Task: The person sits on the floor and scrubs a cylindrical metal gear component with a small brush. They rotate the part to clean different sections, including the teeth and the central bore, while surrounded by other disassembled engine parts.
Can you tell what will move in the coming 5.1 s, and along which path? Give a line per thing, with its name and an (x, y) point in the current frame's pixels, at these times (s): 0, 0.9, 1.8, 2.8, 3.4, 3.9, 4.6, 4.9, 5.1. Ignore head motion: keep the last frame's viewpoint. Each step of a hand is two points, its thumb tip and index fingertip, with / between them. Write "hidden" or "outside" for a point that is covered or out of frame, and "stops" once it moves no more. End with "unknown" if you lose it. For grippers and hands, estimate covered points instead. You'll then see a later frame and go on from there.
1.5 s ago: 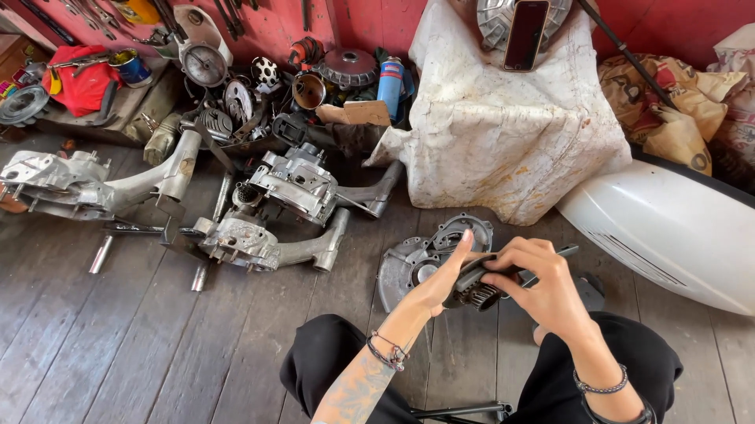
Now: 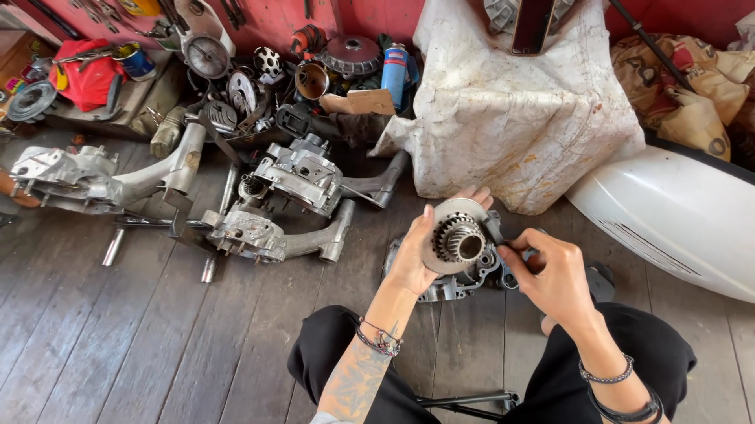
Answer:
metal gear with round flange: (459, 237) (437, 222) (448, 233) (443, 231) (445, 238) (444, 240) (453, 238) stops
small grey brush: (510, 250) (479, 276) (471, 275) (463, 272) (469, 272) (499, 273) (559, 240) (501, 250) (501, 251)
left hand: (431, 205)/(473, 189) (397, 195)/(441, 173) (414, 203)/(446, 193) (416, 208)/(436, 194) (415, 211)/(446, 196) (422, 226)/(452, 190) (434, 217)/(469, 189) (437, 232)/(465, 187) (433, 235)/(465, 190)
right hand: (507, 253)/(508, 254) (471, 276)/(484, 280) (463, 278)/(464, 274) (455, 271)/(454, 273) (463, 270)/(460, 272) (482, 276)/(483, 276) (548, 236)/(550, 230) (494, 255)/(496, 250) (493, 252)/(496, 252)

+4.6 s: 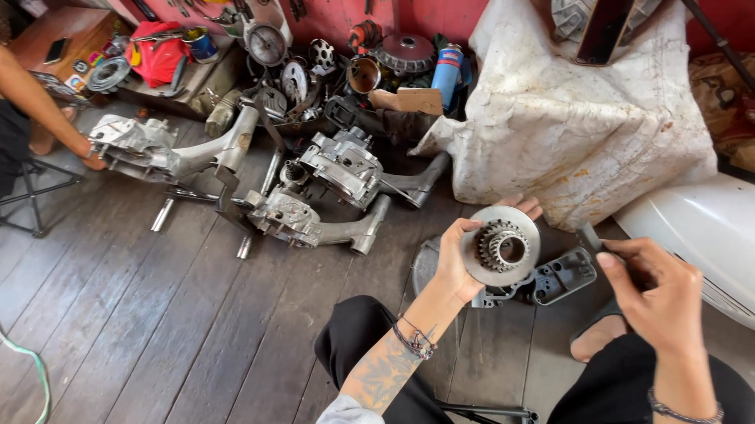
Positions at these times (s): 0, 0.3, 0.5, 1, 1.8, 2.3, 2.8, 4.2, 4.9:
metal gear with round flange: (500, 246) (502, 248) (501, 249) (508, 258) (507, 275) (512, 280) (517, 285) (499, 348) outside
small grey brush: (613, 261) (548, 264) (549, 265) (563, 261) (572, 259) (580, 255) (575, 263) (572, 333) outside
left hand: (484, 223)/(522, 198) (486, 238)/(519, 196) (482, 240)/(519, 199) (485, 217)/(536, 212) (479, 218)/(524, 245) (490, 218)/(535, 251) (497, 222)/(547, 256) (460, 321)/(509, 313) outside
right hand: (602, 256)/(605, 251) (540, 269)/(544, 264) (540, 266)/(544, 266) (553, 255)/(548, 253) (551, 252)/(547, 248) (551, 260)/(551, 258) (542, 269)/(542, 267) (589, 338)/(572, 334) outside

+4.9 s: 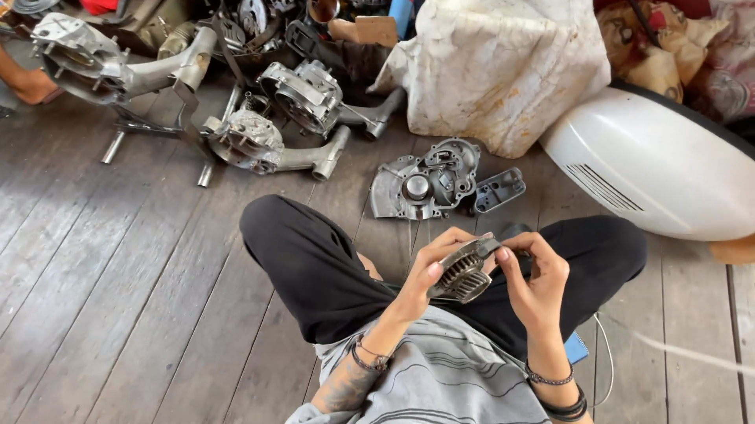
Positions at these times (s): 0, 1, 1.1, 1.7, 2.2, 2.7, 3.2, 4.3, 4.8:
metal gear with round flange: (464, 273) (451, 279) (444, 278) (450, 276) (451, 280) (423, 256) (422, 255) (418, 256) (423, 259)
small grey brush: (507, 250) (499, 269) (499, 277) (492, 270) (505, 258) (478, 263) (465, 274) (454, 295) (448, 295)
left hand: (438, 266)/(489, 250) (425, 265)/(475, 271) (415, 266)/(474, 269) (433, 262)/(474, 271) (431, 268)/(473, 268) (385, 232)/(428, 219) (383, 244)/(431, 218) (389, 246)/(423, 217) (393, 248)/(424, 221)
right hand: (500, 244)/(498, 247) (495, 260)/(492, 269) (494, 269)/(492, 276) (485, 264)/(483, 271) (502, 252)/(503, 259) (478, 265)/(473, 248) (469, 277)/(458, 264) (437, 288)/(458, 297) (438, 288)/(458, 297)

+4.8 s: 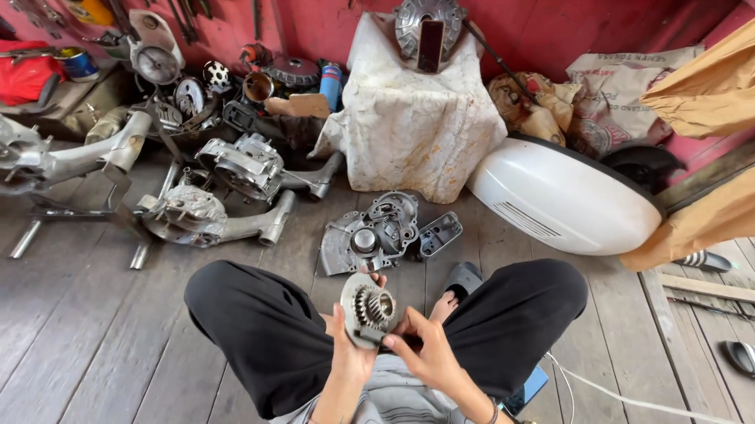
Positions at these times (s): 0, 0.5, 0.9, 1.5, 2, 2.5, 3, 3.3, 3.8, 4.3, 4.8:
metal gear with round flange: (367, 310) (362, 310) (386, 292) (386, 301) (379, 302) (380, 304) (369, 310) (372, 306) (373, 305) (372, 309) (383, 305)
small grey brush: (394, 342) (391, 341) (409, 335) (416, 338) (412, 340) (412, 346) (408, 355) (408, 345) (410, 348) (401, 355) (417, 337)
left hand: (336, 304)/(364, 272) (338, 297)/(365, 278) (359, 274)/(390, 254) (356, 282)/(390, 270) (350, 282)/(381, 276) (359, 284)/(379, 277) (349, 320)/(363, 279) (357, 310)/(365, 276) (358, 312)/(370, 276) (359, 322)/(369, 279) (361, 299)/(391, 257)
right hand: (384, 336)/(404, 342) (382, 336)/(399, 343) (397, 333)/(411, 340) (407, 332)/(417, 337) (405, 333)/(416, 341) (398, 344)/(419, 350) (394, 351)/(416, 358) (399, 341)/(417, 352) (400, 343)/(424, 353) (394, 351)/(417, 364) (404, 339)/(415, 341)

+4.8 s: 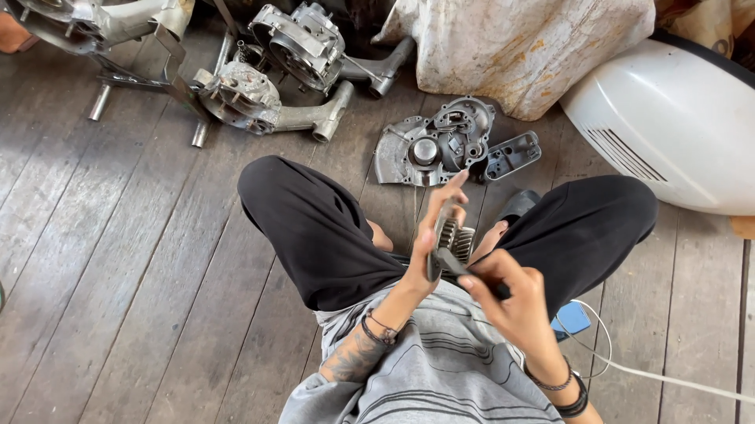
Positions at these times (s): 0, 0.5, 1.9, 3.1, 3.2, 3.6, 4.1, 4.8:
metal gear with round flange: (449, 240) (463, 265) (442, 238) (443, 231) (442, 230) (440, 232) (439, 230) (448, 258)
small grey brush: (478, 278) (545, 245) (538, 242) (493, 276) (494, 267) (500, 267) (517, 262) (491, 268)
left hand: (427, 231)/(467, 184) (431, 220)/(494, 223) (411, 205)/(484, 181) (407, 214)/(462, 160) (405, 212)/(459, 157) (402, 212)/(460, 160) (399, 216)/(463, 160) (424, 270)/(447, 174)
right hand: (463, 277)/(475, 281) (500, 237)/(506, 233) (519, 241)/(519, 234) (460, 276)/(468, 278) (463, 265)/(469, 266) (470, 265)/(479, 268) (484, 264)/(493, 265) (485, 273)/(489, 279)

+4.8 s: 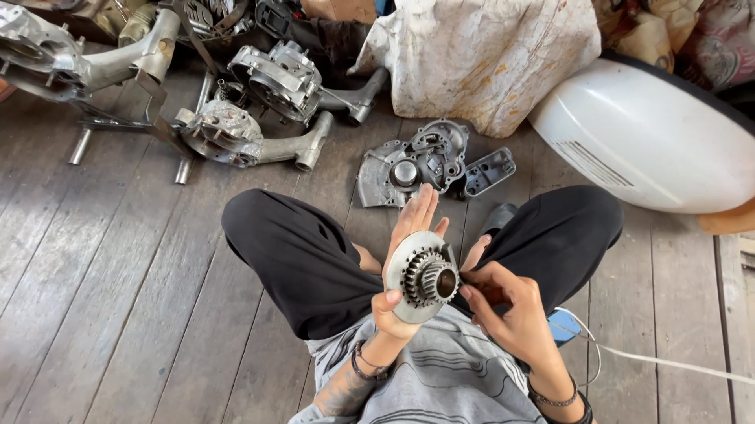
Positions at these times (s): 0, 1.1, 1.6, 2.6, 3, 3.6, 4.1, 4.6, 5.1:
metal gear with round flange: (422, 277) (462, 278) (461, 286) (462, 291) (459, 288) (459, 287) (460, 283) (465, 286) (468, 290)
small grey brush: (470, 283) (523, 271) (523, 264) (528, 277) (529, 274) (531, 272) (540, 264) (542, 248) (534, 251)
left hand: (400, 291)/(416, 198) (443, 272)/(415, 297) (443, 281)/(415, 303) (445, 285)/(417, 303) (435, 286)/(414, 295) (433, 287)/(419, 294) (438, 276)/(413, 301) (447, 287)/(429, 306) (453, 287)/(468, 274)
right hand: (464, 288)/(469, 293) (502, 267)/(507, 269) (508, 259)/(512, 263) (507, 271)/(513, 276) (512, 267)/(516, 273) (513, 267)/(517, 273) (520, 259)/(522, 255) (510, 254)/(517, 254) (494, 265)/(501, 265)

